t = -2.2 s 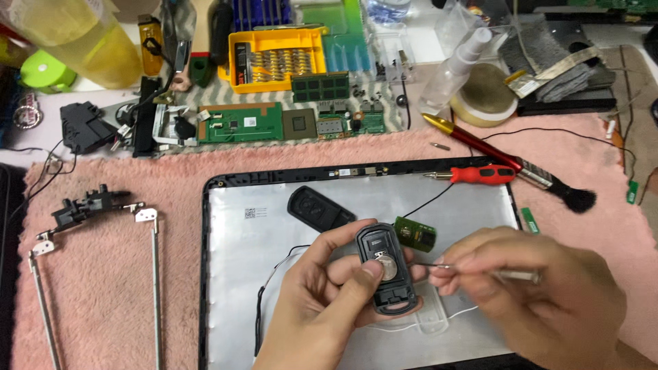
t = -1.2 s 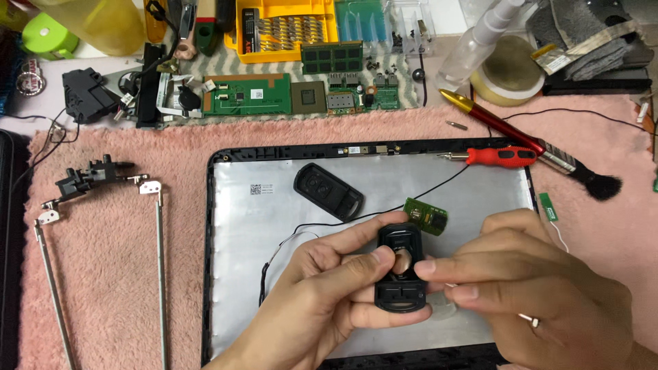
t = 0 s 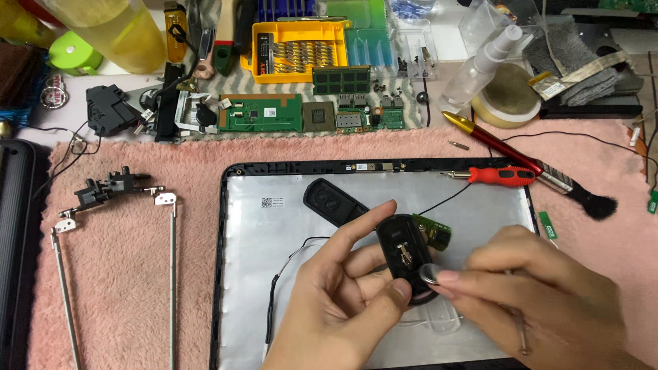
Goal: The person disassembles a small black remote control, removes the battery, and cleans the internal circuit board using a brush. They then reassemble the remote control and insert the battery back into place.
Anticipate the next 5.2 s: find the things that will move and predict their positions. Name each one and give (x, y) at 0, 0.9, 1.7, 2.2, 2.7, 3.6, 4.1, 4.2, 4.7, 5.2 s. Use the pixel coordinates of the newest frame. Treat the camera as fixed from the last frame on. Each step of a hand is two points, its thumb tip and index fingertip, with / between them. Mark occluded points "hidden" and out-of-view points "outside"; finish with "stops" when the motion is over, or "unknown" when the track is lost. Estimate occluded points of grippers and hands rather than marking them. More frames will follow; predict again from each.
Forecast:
black remote shell with battery holder: (407, 257) (415, 267) (415, 281) (417, 288) (409, 285) (384, 236) (403, 247) (410, 253) (418, 282) (415, 283)
silver coin battery: (430, 273) (419, 275) (415, 282) (415, 289) (409, 284) (385, 237) hidden hidden hidden (412, 293)
small green remote circuit board: (434, 232) (434, 232) (434, 232) (434, 232) (434, 232) (452, 246) (439, 277) (444, 287) (442, 327) (437, 334)
thin silver precision screwdriver: (516, 311) (502, 309) (494, 288) (483, 299) (526, 236) (535, 262) (539, 293) (543, 312) hidden hidden
left hand: (409, 283)/(397, 205) (415, 289)/(410, 216) (421, 298)/(419, 230) (422, 303)/(424, 240) (421, 289)/(420, 240) (411, 284)/(369, 189) (415, 279)/(410, 218) (412, 278)/(420, 231) (429, 293)/(439, 266) (426, 292)/(439, 273)
right hand: (441, 287)/(443, 273) (448, 285)/(421, 274) (430, 294)/(433, 228) (428, 299)/(413, 227) (478, 226)/(468, 202) (465, 245)/(452, 240) (451, 318)/(441, 273) (446, 328)/(445, 284) (471, 357)/(438, 329) (454, 354)/(433, 342)

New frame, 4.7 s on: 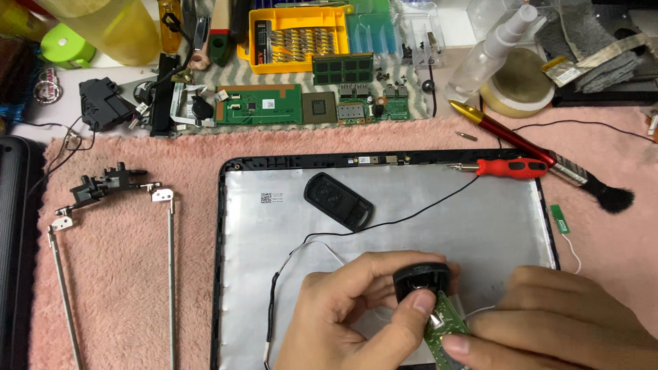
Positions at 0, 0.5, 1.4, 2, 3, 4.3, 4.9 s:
black remote shell with battery holder: (422, 283) (418, 284) (416, 285) (425, 293) (425, 303) (424, 307) (419, 289)
silver coin battery: hidden (415, 294) (422, 295) (426, 296) (428, 307) (426, 310) (421, 291)
small green remote circuit board: (446, 331) (439, 336) (436, 338) (501, 281) (491, 279) (486, 285) (513, 262)
thin silver precision screwdriver: hidden hidden hidden (560, 300) (534, 289) (529, 298) (574, 280)
left hand: (433, 294)/(443, 266) (430, 293)/(444, 273) (429, 288)/(449, 279) (428, 298)/(441, 266) (431, 302)/(453, 282) (428, 308)/(452, 293) (421, 282)/(440, 271)
right hand: (477, 360)/(442, 331) (459, 356)/(437, 344) (465, 362)/(438, 337) (453, 285)/(453, 267) (439, 300)/(445, 282) (440, 304)/(450, 288) (475, 263)/(457, 244)

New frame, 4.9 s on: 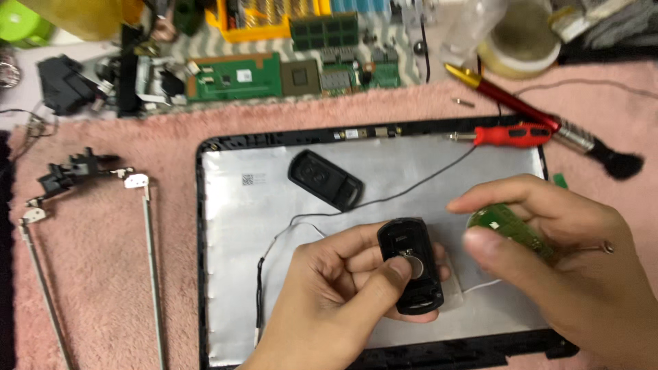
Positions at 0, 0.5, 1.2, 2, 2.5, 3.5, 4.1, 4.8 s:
black remote shell with battery holder: (410, 265) (399, 226) (397, 224) (398, 230) (408, 260) (413, 262) (416, 268) (421, 273)
silver coin battery: (412, 267) (399, 227) (397, 224) (401, 232) hidden hidden hidden hidden
small green remote circuit board: (508, 232) (468, 222) (446, 228) (426, 264) (435, 291) (415, 252) (414, 258) (419, 265)
thin silver precision screwdriver: (576, 249) (556, 232) (566, 273) (536, 291) (528, 285) (513, 275) (508, 270) (505, 272)
left hand: (412, 258)/(433, 245) (404, 260)/(406, 193) (397, 250)/(408, 201) (429, 300)/(398, 188) (425, 290)/(431, 222) (425, 271)/(444, 226) (420, 270)/(444, 236) (428, 271)/(455, 257)
right hand: (470, 235)/(452, 216) (482, 224)/(469, 205) (460, 245)/(474, 224) (446, 257)/(450, 242) (459, 256)/(456, 251) (436, 250)/(422, 224) (440, 252)/(417, 213) (436, 258)/(411, 236)

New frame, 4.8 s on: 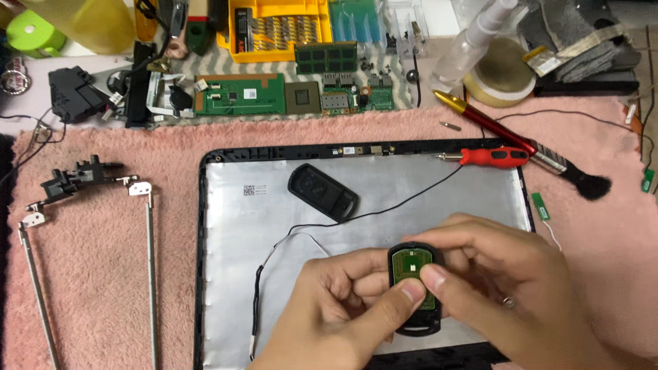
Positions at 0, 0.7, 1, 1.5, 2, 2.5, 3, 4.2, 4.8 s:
thin silver precision screwdriver: (491, 288) (490, 277) (492, 276) (490, 273) (501, 269) stops
left hand: (422, 285)/(446, 273) (421, 283)/(439, 292) (424, 287)/(446, 275) (423, 283)/(446, 269) (429, 297)/(447, 274) (437, 299)/(455, 283) (436, 300)/(455, 279) (417, 304)/(452, 284) (419, 301)/(457, 281)

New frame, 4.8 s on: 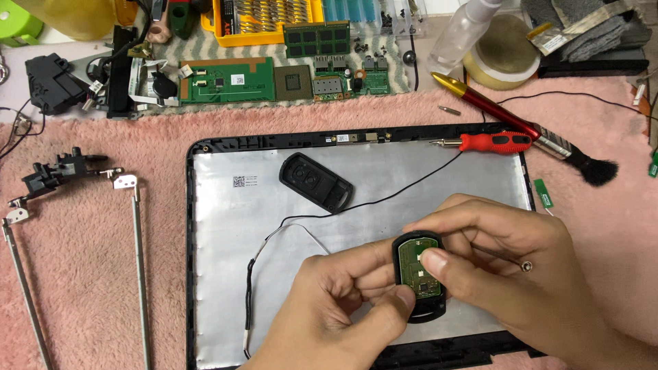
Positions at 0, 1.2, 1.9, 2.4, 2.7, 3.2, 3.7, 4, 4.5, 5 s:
black remote shell with battery holder: (419, 276) (413, 278) (406, 276) stops
small green remote circuit board: (418, 269) (412, 271) (405, 269) stops
thin silver precision screwdriver: (499, 255) (495, 263) (492, 265) (489, 265) stops
left hand: (415, 291)/(455, 270) (417, 283)/(439, 273) (411, 279)/(433, 269) (406, 283)/(430, 271) (407, 282)/(430, 272) (408, 281)/(427, 278) (406, 279)/(431, 272) (406, 279)/(428, 275) (407, 277)/(427, 276) (407, 277)/(421, 284)
right hand: (428, 258)/(408, 239) (422, 261)/(402, 240) (416, 262)/(395, 235) stops

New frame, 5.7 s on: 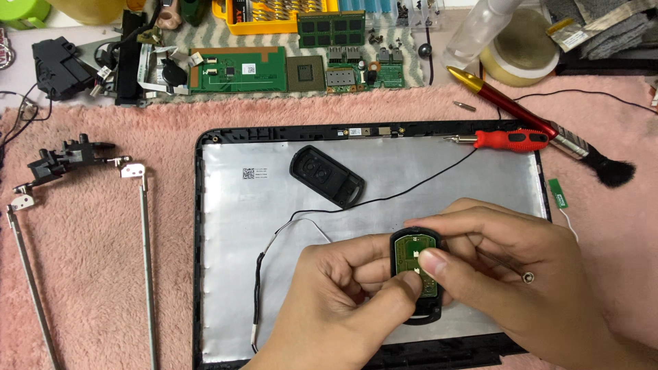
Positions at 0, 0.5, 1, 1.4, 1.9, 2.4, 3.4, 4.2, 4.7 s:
black remote shell with battery holder: (417, 275) (417, 276) (417, 276) (418, 273) (422, 274) (423, 274) (411, 243) (423, 276) (418, 268)
silver coin battery: hidden hidden hidden hidden hidden hidden (411, 248) (425, 280) (421, 275)
small green remote circuit board: (415, 266) (416, 266) (416, 267) (418, 265) (421, 267) (422, 267) (442, 248) (491, 269) (477, 266)
thin silver precision screwdriver: (503, 264) (502, 264) (503, 264) (500, 260) (503, 259) (502, 259) (553, 264) (545, 270) (508, 261)
left hand: (419, 276)/(445, 272) (419, 278)/(440, 281) (418, 278)/(432, 284) (424, 276)/(448, 269) (429, 279)/(455, 267) (430, 280)/(455, 268) (429, 266)/(435, 221) (423, 277)/(439, 274) (424, 279)/(441, 265)
right hand: (428, 258)/(405, 235) (427, 260)/(406, 232) (427, 259)/(407, 234) (428, 257)/(406, 230) (431, 259)/(410, 234) (431, 260)/(411, 235) (460, 260)/(463, 246) (453, 273)/(450, 262) (435, 263)/(454, 271)

